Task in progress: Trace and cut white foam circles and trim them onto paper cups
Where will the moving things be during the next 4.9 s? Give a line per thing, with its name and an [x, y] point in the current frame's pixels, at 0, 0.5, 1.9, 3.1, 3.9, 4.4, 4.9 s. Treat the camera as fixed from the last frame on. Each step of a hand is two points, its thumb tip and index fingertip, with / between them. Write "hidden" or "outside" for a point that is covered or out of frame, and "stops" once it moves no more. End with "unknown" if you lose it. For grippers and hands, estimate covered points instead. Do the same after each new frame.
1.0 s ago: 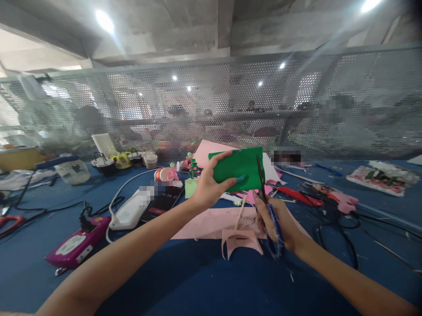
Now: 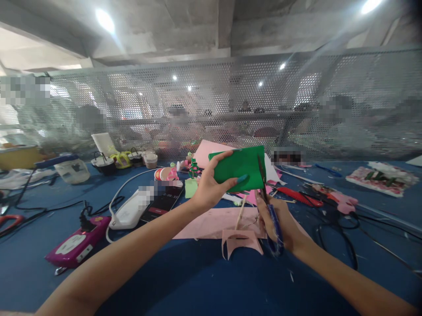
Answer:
green paper sheet: [239, 169] [238, 168] [244, 176] [242, 176] [241, 177] [242, 175] [237, 170]
blue-handled scissors: [270, 208] [269, 205] [272, 206] [270, 206] [270, 206] [270, 201] [273, 195]
narrow green paper strip: hidden hidden hidden hidden hidden [260, 164] [256, 173]
left hand: [240, 178]/[231, 153] [240, 178]/[232, 152] [244, 185]/[238, 160] [239, 178]/[237, 162] [240, 178]/[237, 162] [238, 177]/[234, 161] [233, 170]/[229, 156]
right hand: [251, 196]/[255, 210] [250, 196]/[257, 210] [255, 198]/[255, 207] [251, 198]/[256, 207] [252, 196]/[260, 212] [252, 194]/[263, 214] [258, 185]/[266, 208]

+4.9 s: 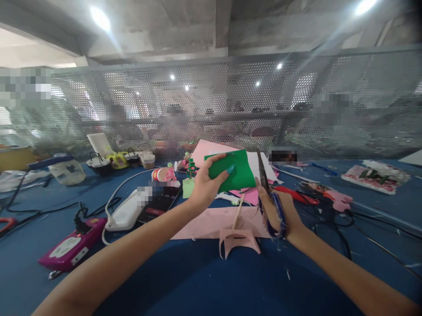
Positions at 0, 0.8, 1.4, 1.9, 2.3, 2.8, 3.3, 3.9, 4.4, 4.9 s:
green paper sheet: [231, 170] [208, 186] [218, 190] stops
blue-handled scissors: [270, 195] [276, 197] [271, 203] [266, 213] stops
narrow green paper strip: [253, 173] [249, 184] [246, 182] [241, 206] [243, 202] [248, 195] [253, 192] [243, 198] [242, 198] [239, 191]
left hand: [230, 170]/[225, 156] [231, 191]/[236, 176] [241, 189]/[243, 173] [242, 208]/[243, 189] [243, 217]/[241, 188] [237, 204]/[235, 211] [233, 198]/[227, 207] [245, 209]/[244, 211] [242, 209]/[237, 204] [230, 192]/[228, 184]
right hand: [254, 185]/[262, 207] [275, 198]/[278, 200] [272, 201]/[279, 198] [242, 196]/[248, 204] [245, 195]/[250, 201] [252, 189]/[255, 195] [258, 184]/[261, 190] [243, 198]/[245, 200] [243, 197]/[246, 202] [255, 186]/[253, 186]

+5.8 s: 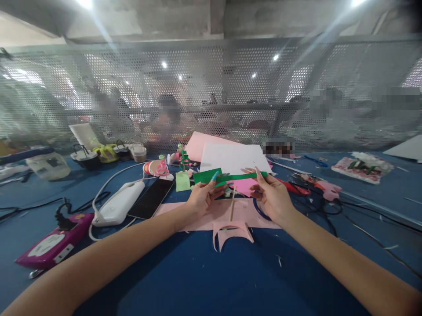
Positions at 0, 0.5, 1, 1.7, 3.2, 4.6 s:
green paper sheet: [208, 178] [208, 178] [208, 178] [208, 178] [210, 166] [192, 147]
narrow green paper strip: [236, 177] [238, 201] [227, 202] [229, 204] [236, 207] [240, 209]
white foam sheet: [235, 160] [235, 160] [235, 160] [235, 160] [235, 160] [255, 118]
left hand: [217, 178]/[216, 181] [225, 184]/[223, 189] [226, 185]/[220, 193] [229, 187]/[226, 188] [209, 177]/[207, 155] [221, 134]/[227, 135]
right hand: [254, 173]/[252, 171] [238, 189]/[235, 180] [229, 203]/[228, 196] [227, 206]/[229, 204] [240, 192]/[240, 190] [248, 196]/[243, 197]

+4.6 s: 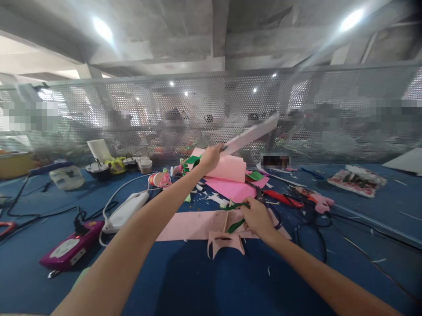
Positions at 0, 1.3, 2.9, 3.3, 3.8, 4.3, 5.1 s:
green paper sheet: [193, 162] hidden [197, 186] stops
blue-handled scissors: [269, 209] [269, 209] [269, 209] [269, 209] [269, 209] [262, 207] [264, 198]
narrow green paper strip: [236, 219] [226, 223] hidden hidden hidden [244, 192] [244, 192]
white foam sheet: [249, 136] [215, 187] [229, 207] [231, 224] [216, 245] [213, 251] [213, 251]
red paper cup: [156, 180] [156, 180] [156, 180] [156, 180] [153, 169] [150, 159] [219, 189]
pink paper scrap with curved cutouts: [226, 241] [221, 249] hidden hidden hidden hidden hidden
left hand: [219, 150]/[224, 151] [190, 193]/[192, 194] [192, 198]/[194, 196] [178, 186]/[177, 191] unknown
right hand: [243, 208]/[239, 208] [220, 256]/[217, 211] [249, 175]/[239, 183] [244, 193]/[252, 186] [235, 208]/[241, 204] [255, 198]/[266, 195] [266, 193]/[270, 192]

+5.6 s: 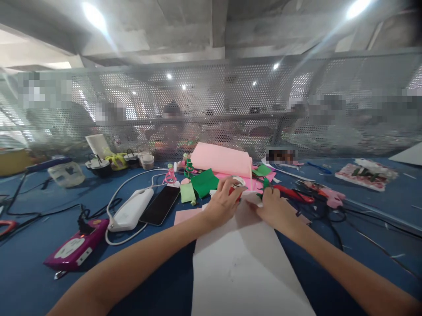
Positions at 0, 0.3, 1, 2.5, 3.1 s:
narrow green paper strip: [266, 184] [272, 187] [268, 191] [269, 201] [269, 201]
white foam sheet: [243, 259] [244, 263] [245, 258] [313, 177] [318, 181]
red paper cup: [233, 190] [245, 197] [229, 187] [230, 198] [252, 205]
left hand: [239, 200]/[248, 190] [250, 211]/[263, 202] [232, 198]/[229, 178] [238, 208]/[235, 195] [257, 220]/[246, 192]
right hand: [251, 201]/[263, 193] [256, 206]/[259, 201] [267, 197]/[269, 192] [288, 181]/[283, 176] [285, 183]/[280, 180]

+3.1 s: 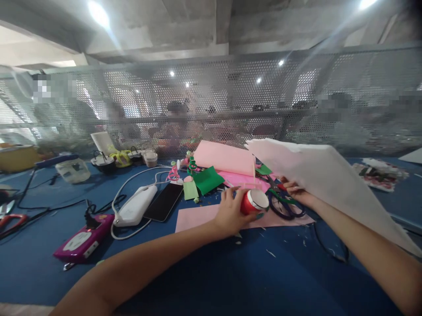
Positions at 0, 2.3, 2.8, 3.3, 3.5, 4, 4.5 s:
white foam sheet: [323, 180] [313, 211] [282, 224] [255, 235] [250, 249] [250, 257] [250, 257]
red paper cup: [255, 203] [243, 199] [243, 199] [211, 162] [208, 153] [240, 190] [250, 192]
left hand: [260, 218]/[249, 190] [230, 172]/[227, 166] [231, 162]/[225, 152] [215, 157]/[208, 154] [213, 153]/[202, 146] [240, 195]/[239, 174] [261, 163]/[261, 166]
right hand: [289, 181]/[283, 178] [278, 176]/[272, 181] unknown

